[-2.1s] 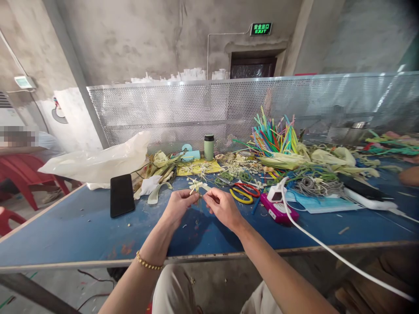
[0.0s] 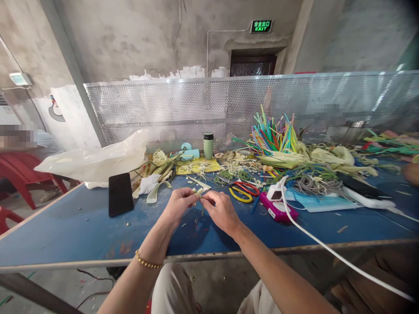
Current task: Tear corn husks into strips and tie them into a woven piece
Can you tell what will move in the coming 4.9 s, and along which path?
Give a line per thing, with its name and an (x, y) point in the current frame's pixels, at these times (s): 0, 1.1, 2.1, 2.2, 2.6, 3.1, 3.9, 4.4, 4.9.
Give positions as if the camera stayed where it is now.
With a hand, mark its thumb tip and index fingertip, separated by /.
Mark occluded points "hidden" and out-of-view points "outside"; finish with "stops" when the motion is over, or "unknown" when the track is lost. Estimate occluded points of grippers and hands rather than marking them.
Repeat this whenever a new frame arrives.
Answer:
left hand: (202, 195)/(196, 203) (200, 187)/(199, 198) (209, 201)/(211, 205) (210, 204)/(211, 204) (208, 205)/(206, 205) (206, 200)/(205, 200) (207, 199)/(204, 204) (207, 199)/(203, 203) (203, 195)/(200, 204)
right hand: (202, 199)/(202, 205) (205, 193)/(205, 198) (206, 191)/(208, 197) (207, 190)/(210, 196) (207, 191)/(211, 201) (204, 192)/(207, 199) (208, 193)/(208, 198) (204, 193)/(207, 200) (204, 195)/(206, 201)

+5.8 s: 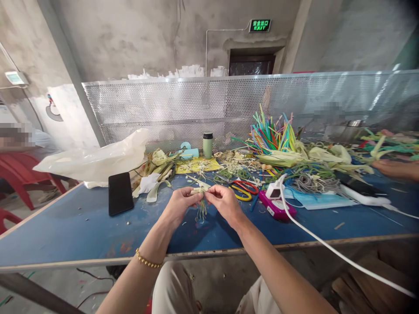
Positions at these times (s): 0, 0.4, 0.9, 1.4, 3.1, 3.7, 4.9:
small woven corn husk piece: (201, 196) (199, 196) (194, 191) (200, 180) (197, 168) hidden hidden
pale corn husk leaf: (155, 190) (155, 190) (155, 190) (155, 190) (155, 190) (155, 190) (203, 220)
left hand: (205, 195)/(202, 196) (204, 195)/(203, 195) (200, 193)/(196, 191) (204, 187)/(197, 180) (193, 160)/(191, 159) (149, 182)/(145, 186) (195, 227)/(192, 231)
right hand: (205, 194)/(207, 198) (206, 193)/(208, 200) (214, 185)/(214, 187) (216, 203)/(213, 208) (212, 206)/(212, 211) (212, 206)/(213, 212) (220, 181)/(222, 191)

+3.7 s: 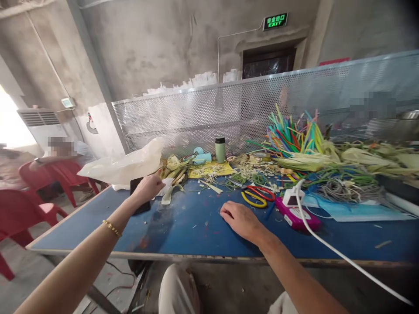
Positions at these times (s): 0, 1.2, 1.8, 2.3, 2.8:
pale corn husk leaf: (168, 193) (210, 224) (245, 220) (243, 224) (245, 229)
white tissue: (166, 184) (166, 184) (173, 188) (165, 179) (199, 210)
left hand: (163, 187)/(159, 190) (204, 232)/(202, 236) (175, 193)/(166, 190) (159, 179)/(164, 176) (183, 194)/(190, 177)
right hand: (223, 212)/(224, 218) (228, 186)/(232, 197) (227, 180)/(234, 192) (225, 183)/(232, 196) (224, 186)/(230, 198)

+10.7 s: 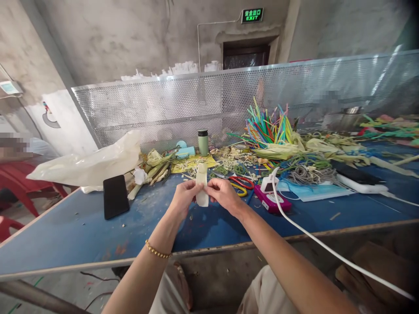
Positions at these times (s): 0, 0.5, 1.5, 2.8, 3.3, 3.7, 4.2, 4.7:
pale corn husk leaf: (202, 181) (204, 178) (204, 179) (204, 174) (203, 189) (35, 188) (197, 180) (206, 178)
left hand: (205, 183)/(203, 190) (205, 189)/(201, 194) (204, 192)/(200, 197) (204, 185)/(203, 192) (202, 186)/(201, 194) unknown
right hand: (202, 188)/(208, 194) (204, 190)/(208, 194) (207, 193)/(210, 197) (204, 186)/(207, 194) (209, 185)/(211, 191) (217, 184)/(216, 183) (203, 186)/(206, 190) (200, 192)/(205, 196)

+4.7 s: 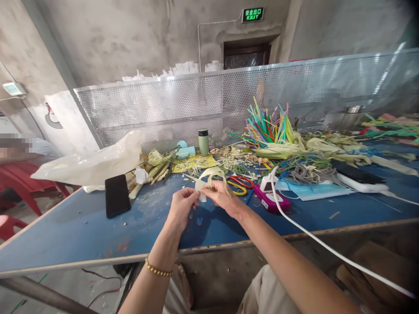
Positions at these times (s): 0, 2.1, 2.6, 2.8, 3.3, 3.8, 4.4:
pale corn husk leaf: (206, 177) (184, 192) (186, 193) (199, 190) (204, 199) (199, 203) (205, 190)
right hand: (200, 191)/(205, 195) (211, 190)/(215, 194) (205, 190)/(209, 195) (200, 195)/(208, 201) (203, 207)/(210, 212) (205, 210)/(210, 217) (201, 195)/(201, 203)

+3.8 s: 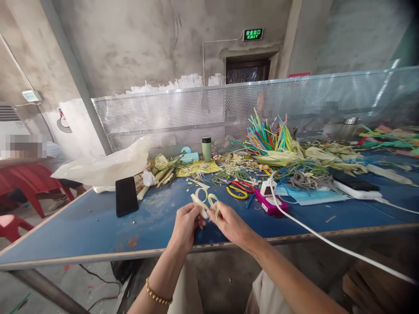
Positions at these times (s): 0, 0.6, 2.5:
pale corn husk leaf: (204, 203) (209, 192) (209, 210)
left hand: (206, 204)/(205, 213) (218, 204)/(218, 215) (160, 175)/(159, 173)
right hand: (209, 210)/(213, 217) (206, 196)/(205, 205) (220, 196)/(215, 198)

